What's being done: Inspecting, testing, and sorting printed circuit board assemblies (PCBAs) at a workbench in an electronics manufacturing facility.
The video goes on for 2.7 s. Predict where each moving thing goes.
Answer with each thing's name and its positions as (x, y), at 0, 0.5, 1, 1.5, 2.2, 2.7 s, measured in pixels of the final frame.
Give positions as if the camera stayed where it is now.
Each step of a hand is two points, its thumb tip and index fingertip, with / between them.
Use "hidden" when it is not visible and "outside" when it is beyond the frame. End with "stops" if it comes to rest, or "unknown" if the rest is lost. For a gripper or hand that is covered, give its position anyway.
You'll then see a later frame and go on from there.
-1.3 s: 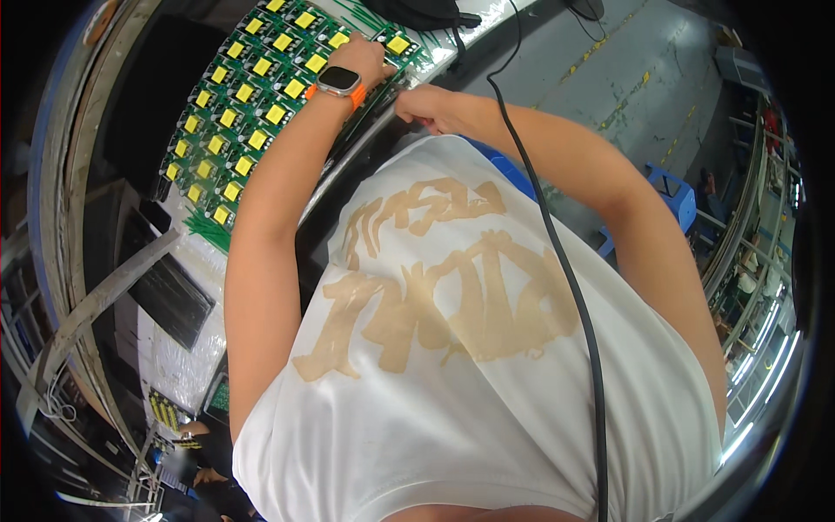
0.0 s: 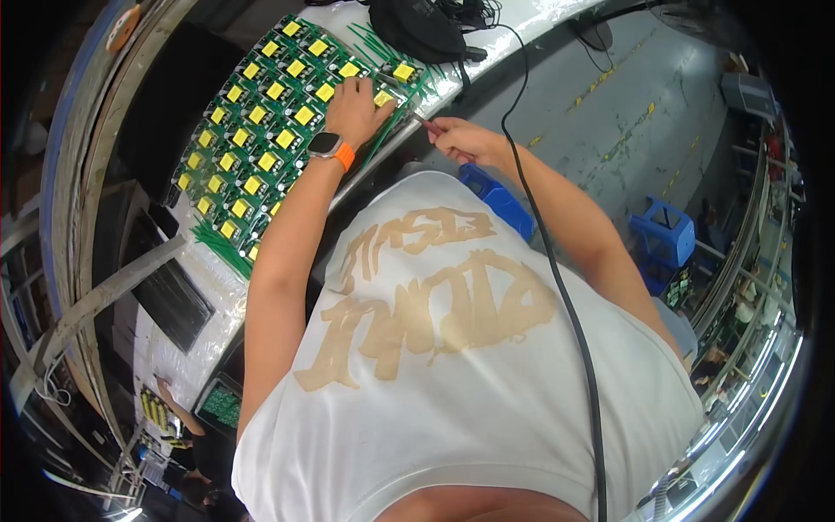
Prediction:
small green circuit board with yellow transformer and edge strip: (404, 72) (418, 60) (433, 49) (309, 109) (232, 301) (242, 247)
red-handled pliers: (427, 124) (442, 123) (465, 113) (381, 151) (297, 256) (302, 252)
left hand: (388, 104)/(366, 84) (389, 115)/(378, 85) (396, 115)/(396, 83) (312, 197)/(336, 188) (266, 300)/(263, 293) (272, 268)/(278, 266)
right hand: (444, 150)/(439, 145) (459, 153)/(442, 138) (483, 144)/(460, 127) (411, 165)/(383, 162) (315, 258)/(299, 262) (322, 265)/(311, 261)

